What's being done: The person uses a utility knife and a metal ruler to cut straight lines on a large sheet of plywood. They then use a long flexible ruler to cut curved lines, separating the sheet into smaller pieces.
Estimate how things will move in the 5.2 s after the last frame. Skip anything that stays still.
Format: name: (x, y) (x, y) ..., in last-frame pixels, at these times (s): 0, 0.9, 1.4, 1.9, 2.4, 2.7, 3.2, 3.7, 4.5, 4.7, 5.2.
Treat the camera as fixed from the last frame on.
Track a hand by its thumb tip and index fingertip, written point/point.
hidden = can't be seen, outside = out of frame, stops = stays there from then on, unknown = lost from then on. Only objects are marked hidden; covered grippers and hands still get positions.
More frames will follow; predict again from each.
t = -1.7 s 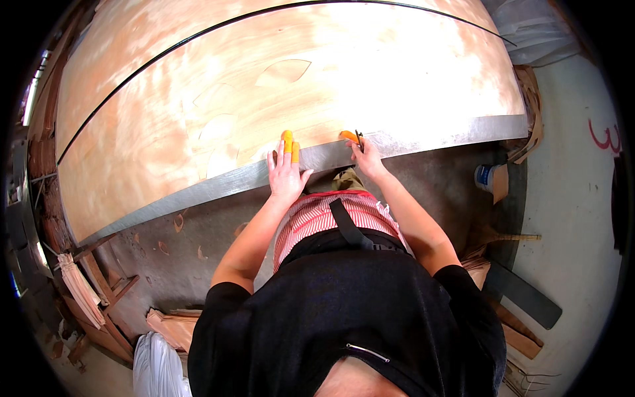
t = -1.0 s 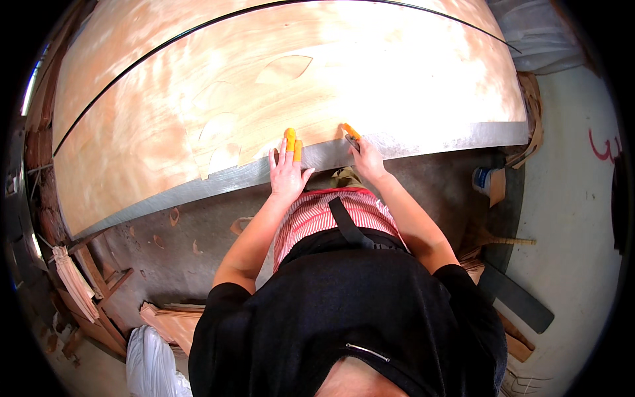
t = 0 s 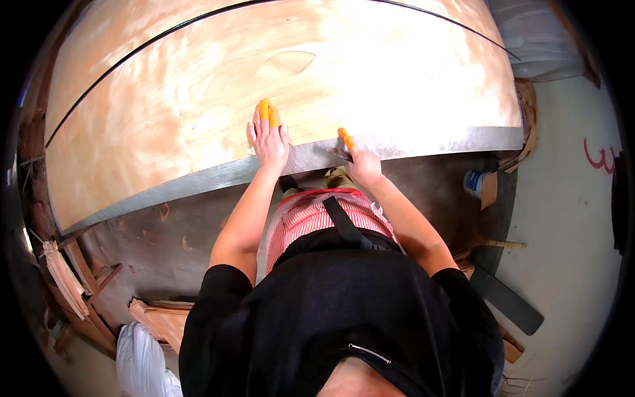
black utility knife: (343, 155) (314, 149) (333, 163) (312, 132) (320, 131) (346, 150) (336, 146) (319, 145) (325, 141) (338, 132) (346, 185)
small veneer piece with leaf-shaped cutouts: (268, 96) (268, 96) (268, 96) (268, 96) (268, 96) (268, 96) (268, 96) (277, 96) (242, 26) (225, 24) (225, 24)
left hand: (285, 128)/(273, 109) (291, 137)/(283, 120) (297, 139)/(284, 123) (299, 141)/(284, 121) (299, 141)/(285, 132) (300, 141)/(283, 124) (297, 142)/(279, 121) (249, 106)/(238, 95) (230, 67)/(217, 49) (229, 131)/(219, 113) (240, 247)/(231, 237)
right hand: (350, 161)/(353, 154) (327, 164)/(323, 157) (343, 176)/(338, 170) (335, 132)/(327, 133) (345, 131)/(331, 130) (356, 162)/(355, 154) (338, 158)/(335, 143) (329, 157)/(319, 136) (326, 149)/(323, 135) (336, 138)/(332, 128) (334, 184)/(336, 188)

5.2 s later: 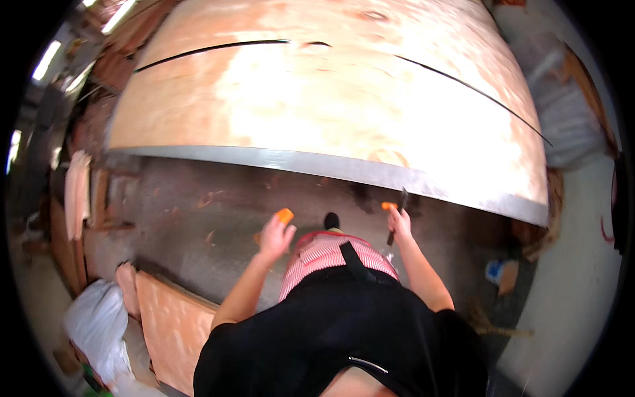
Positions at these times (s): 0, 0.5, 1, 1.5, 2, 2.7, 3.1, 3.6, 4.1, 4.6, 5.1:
black utility knife: (400, 209) (364, 235) (317, 205) (297, 192) (259, 160) (216, 142) (217, 139) (169, 124) (57, 78) (84, 125) (110, 132)
long white perforated tape: hidden hidden hidden hidden (40, 93) hidden hidden hidden (59, 70) (55, 82) hidden
left hand: (293, 229)/(287, 218) (250, 234)/(246, 223) (135, 127)/(140, 123) unknown
right hand: (390, 206)/(391, 211) (359, 239)/(358, 238) (312, 212)/(312, 209) (293, 197)/(293, 194) (257, 166)/(256, 163) (213, 149)/(211, 147) (213, 147)/(211, 146) (164, 129)/(165, 131) (54, 88)/(56, 77) (81, 122)/(83, 125) (105, 131)/(106, 131)

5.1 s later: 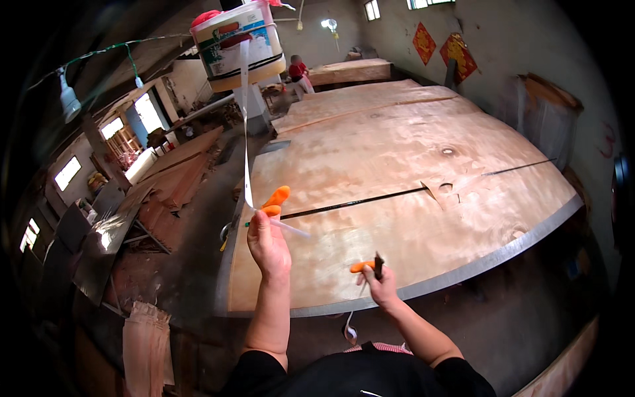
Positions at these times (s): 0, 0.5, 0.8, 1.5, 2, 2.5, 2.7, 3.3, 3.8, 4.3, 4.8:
black utility knife: (378, 267) (436, 274) (436, 281) (319, 97) (267, 140) (389, 222) (452, 281) (513, 336) (535, 304) (548, 260) (526, 241)
long white perforated tape: (246, 149) (276, 166) (276, 166) (285, 163) (236, 169) (308, 194) stops
short white tape pieces: (362, 290) (430, 306) (429, 313) (361, 288) (270, 245) (357, 282) (413, 313) (509, 329) (513, 299) (537, 263) (521, 242)
plastic tub tape dispenser: (238, 48) (238, 48) (252, 77) (255, 80) (261, 76) (256, 78) (246, 56) hidden hidden hidden hidden
left hand: (262, 216)/(280, 208) (185, 41)/(180, 29) (259, 42)/(253, 41) (265, 48)/(271, 32) (271, 40)/(264, 28) (256, 23)/(248, 21) (212, 32)/(204, 17) (438, 325)/(443, 316) (486, 282)/(486, 276) (515, 253)/(512, 241) (515, 253)/(509, 237)
right hand: (363, 268)/(354, 270) (427, 285)/(424, 291) (426, 291)/(424, 298) (293, 120)/(297, 117) (235, 141)/(234, 145) (367, 221)/(360, 221) (445, 287)/(439, 280) (509, 330)/(505, 329) (529, 301)/(529, 298) (544, 261)/(542, 262) (524, 243)/(523, 246)

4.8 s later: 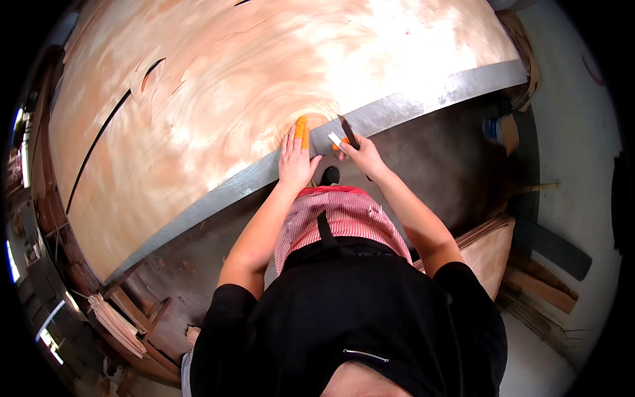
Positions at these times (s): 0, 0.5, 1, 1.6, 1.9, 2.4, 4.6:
black utility knife: (351, 137) (331, 116) (352, 115) (306, 127) (316, 135) (415, 144) (437, 158)
small veneer piece with leaf-shaped cutouts: (189, 55) (189, 55) (189, 55) (189, 55) (189, 55) (189, 55) (240, 96)
large plywood veneer sheet: (233, 65) (233, 65) (233, 65) (233, 65) (233, 65) (233, 65) (192, 122)
short white tape pieces: (335, 140) (324, 125) (341, 124) (303, 142) (302, 141) (394, 157) hidden
left hand: (319, 157)/(305, 128) (324, 153)/(313, 123) (323, 151)/(313, 126) (301, 159)/(288, 133) (303, 165)/(291, 138) (258, 155)/(258, 148) (266, 230)/(274, 231)
right hand: (341, 144)/(340, 146) (321, 125)/(322, 128) (350, 128)/(350, 131) (299, 138)/(302, 140) (314, 145)/(315, 146) (410, 162)/(404, 163) (425, 155)/(424, 159)

